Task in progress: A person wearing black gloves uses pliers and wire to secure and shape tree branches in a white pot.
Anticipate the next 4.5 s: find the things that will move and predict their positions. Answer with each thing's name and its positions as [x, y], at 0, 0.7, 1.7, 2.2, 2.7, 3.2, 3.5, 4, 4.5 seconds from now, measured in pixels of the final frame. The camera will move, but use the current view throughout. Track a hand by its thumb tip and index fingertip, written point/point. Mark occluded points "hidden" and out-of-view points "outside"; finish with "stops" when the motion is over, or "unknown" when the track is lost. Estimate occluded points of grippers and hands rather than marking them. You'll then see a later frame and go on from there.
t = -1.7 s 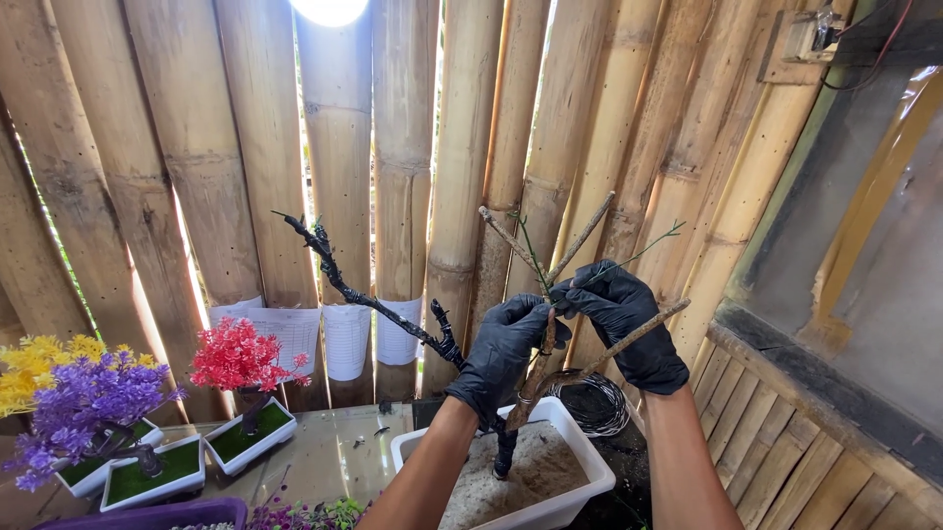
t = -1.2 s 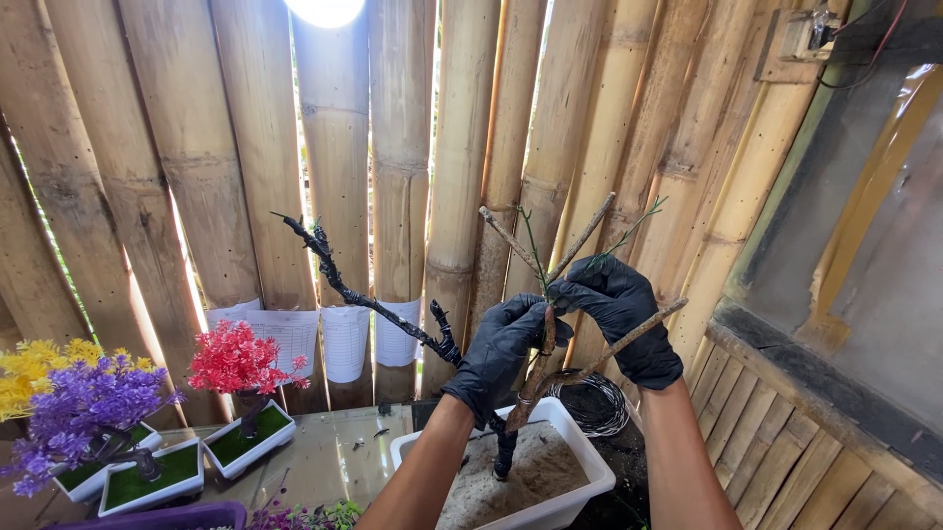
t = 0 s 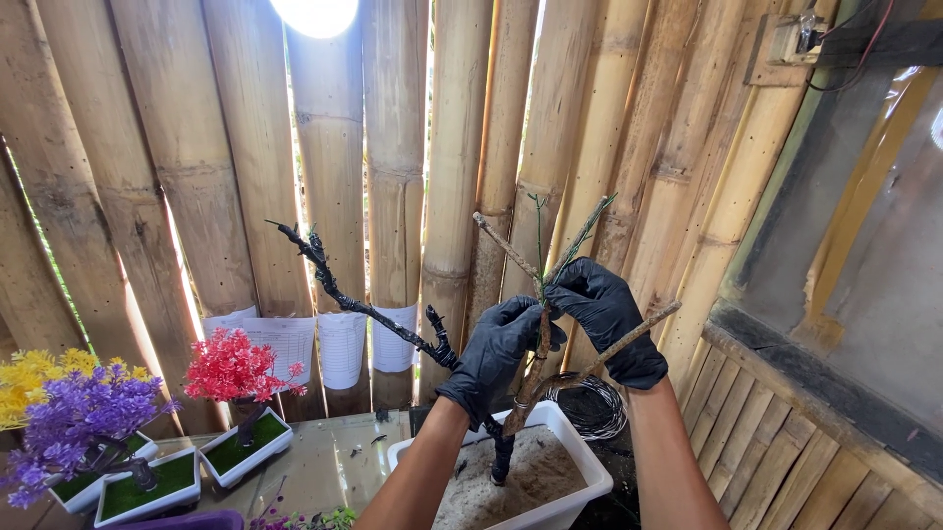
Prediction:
right hand: [546, 291]/[553, 281] [557, 281]/[570, 277] [537, 284]/[532, 270] [589, 265]/[596, 245] [541, 289]/[553, 295] [545, 297]/[550, 301] [548, 292]/[549, 299] stops

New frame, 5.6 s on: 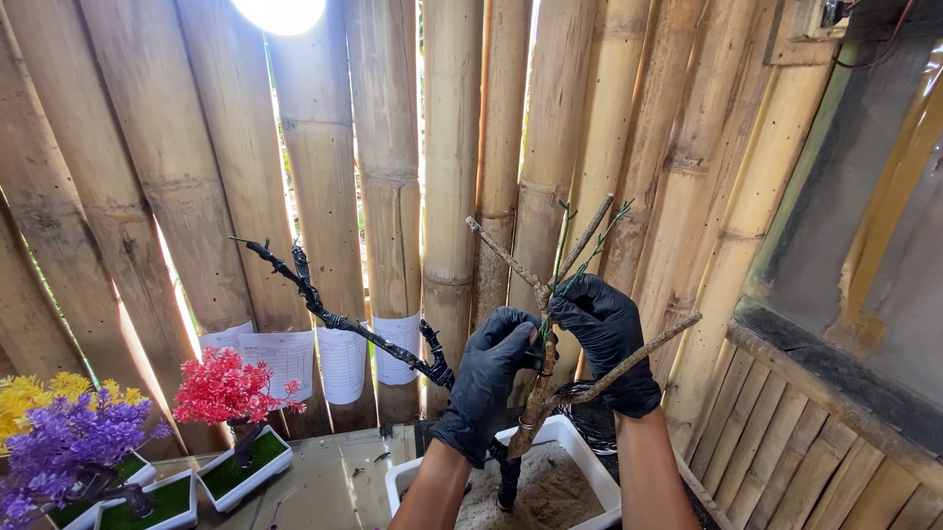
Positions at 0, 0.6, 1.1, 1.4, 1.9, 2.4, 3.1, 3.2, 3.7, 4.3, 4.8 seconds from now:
left hand: [538, 321]/[541, 321] [535, 323]/[538, 328] [553, 325]/[550, 327] [556, 323]/[553, 328] [512, 324]/[513, 322] [530, 322]/[535, 322] [563, 363]/[550, 335] [562, 363]/[548, 335] [568, 359]/[556, 331] [533, 335]/[543, 343] [548, 309]/[547, 321]

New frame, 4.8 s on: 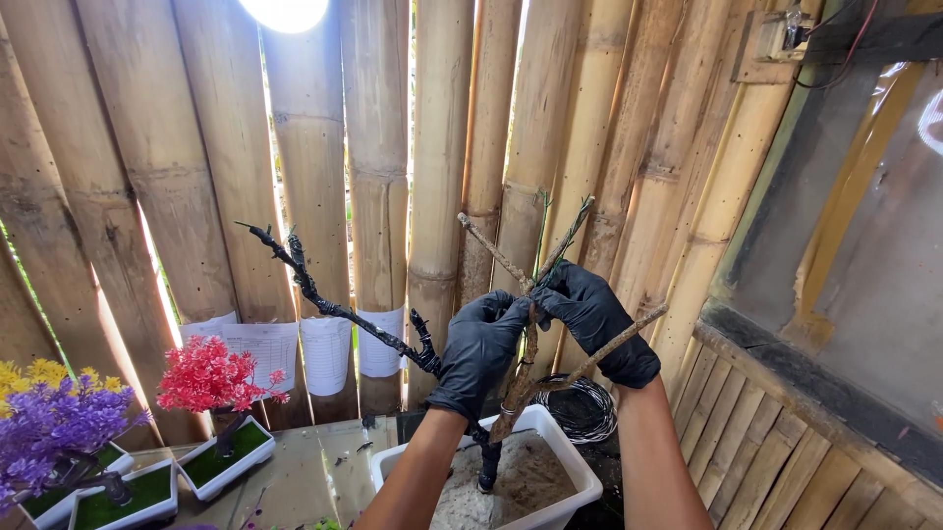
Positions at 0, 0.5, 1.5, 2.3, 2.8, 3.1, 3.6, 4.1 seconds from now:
short silver wire piece: hidden hidden hidden hidden hidden hidden [676, 379] [542, 309]
right hand: [534, 294]/[535, 297] [537, 291]/[540, 296] [534, 274]/[536, 287] [624, 366]/[620, 375] outside unknown

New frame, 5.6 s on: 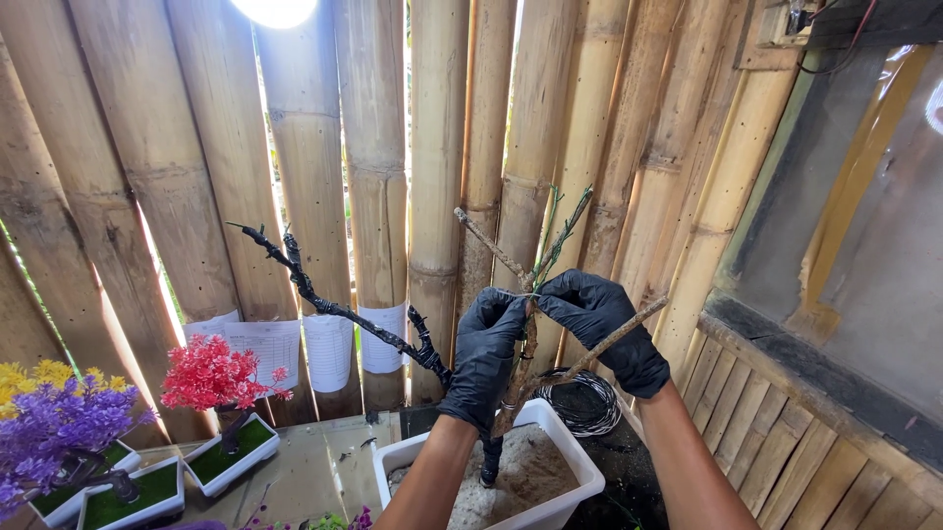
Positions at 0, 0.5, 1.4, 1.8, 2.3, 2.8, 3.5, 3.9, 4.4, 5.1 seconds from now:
green plastic forked stem: [547, 253] [546, 253] [549, 253] [543, 258] [534, 254] [527, 260] stops
short silver wire piece: [520, 294] [522, 293] [537, 293] [541, 306] [547, 307] [533, 292] [528, 300] [518, 299] stops
left hand: [531, 300]/[524, 306] [531, 297]/[523, 304] [532, 299]/[524, 302] [536, 314]/[524, 308] [529, 310]/[523, 307] [538, 309]/[528, 315] [531, 306]/[531, 323] [536, 309]/[530, 321] [534, 298]/[528, 325] [542, 307]/[539, 321]
right hand: [536, 298]/[538, 290] [533, 297]/[536, 290] [548, 289]/[545, 285] [556, 278]/[553, 273] [553, 271]/[551, 270] [535, 288]/[537, 280] [547, 304]/[548, 295] [538, 302]/[538, 301] stops

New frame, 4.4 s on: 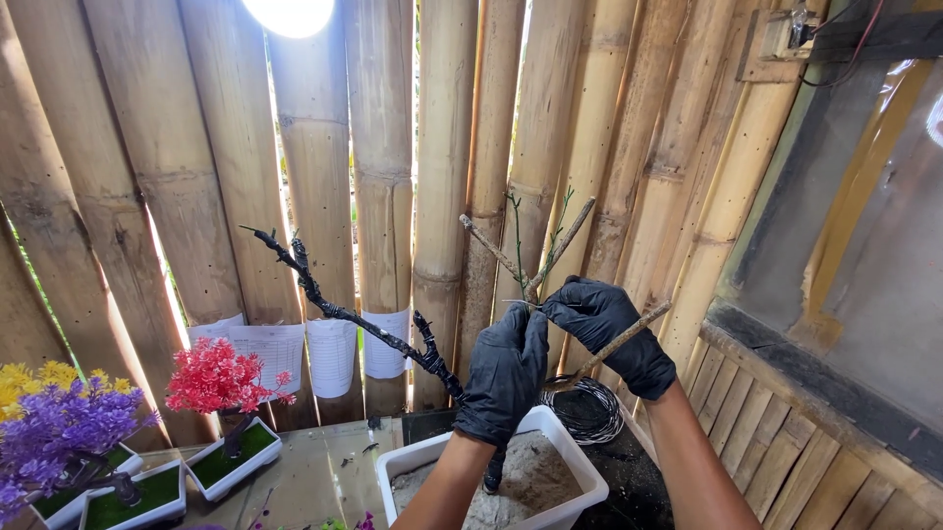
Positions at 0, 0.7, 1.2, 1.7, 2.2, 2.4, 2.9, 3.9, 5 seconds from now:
left hand: [542, 305]/[535, 331] [550, 313]/[547, 327] [531, 308]/[526, 302] [534, 301]/[527, 300] [521, 297]/[523, 304] [523, 299]/[523, 305] [526, 296]/[526, 294] [521, 298]/[518, 301] [525, 299]/[525, 293]

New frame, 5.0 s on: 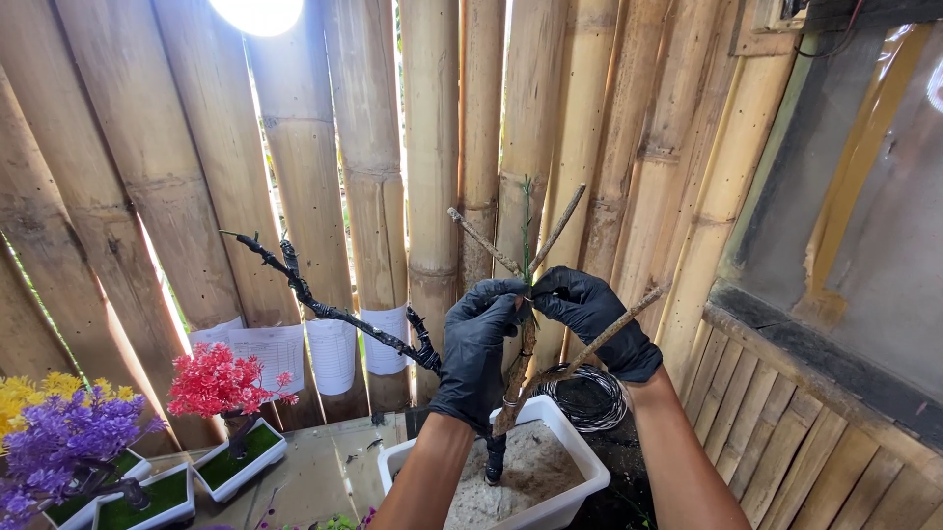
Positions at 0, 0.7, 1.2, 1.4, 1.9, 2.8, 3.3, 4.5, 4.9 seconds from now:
left hand: [516, 292]/[516, 285] [532, 299]/[513, 289] [542, 301]/[525, 293] [513, 293]/[514, 295] [507, 288]/[513, 291] [521, 290]/[520, 290] [516, 296]/[516, 286] [536, 311]/[526, 288] [543, 312]/[532, 303]

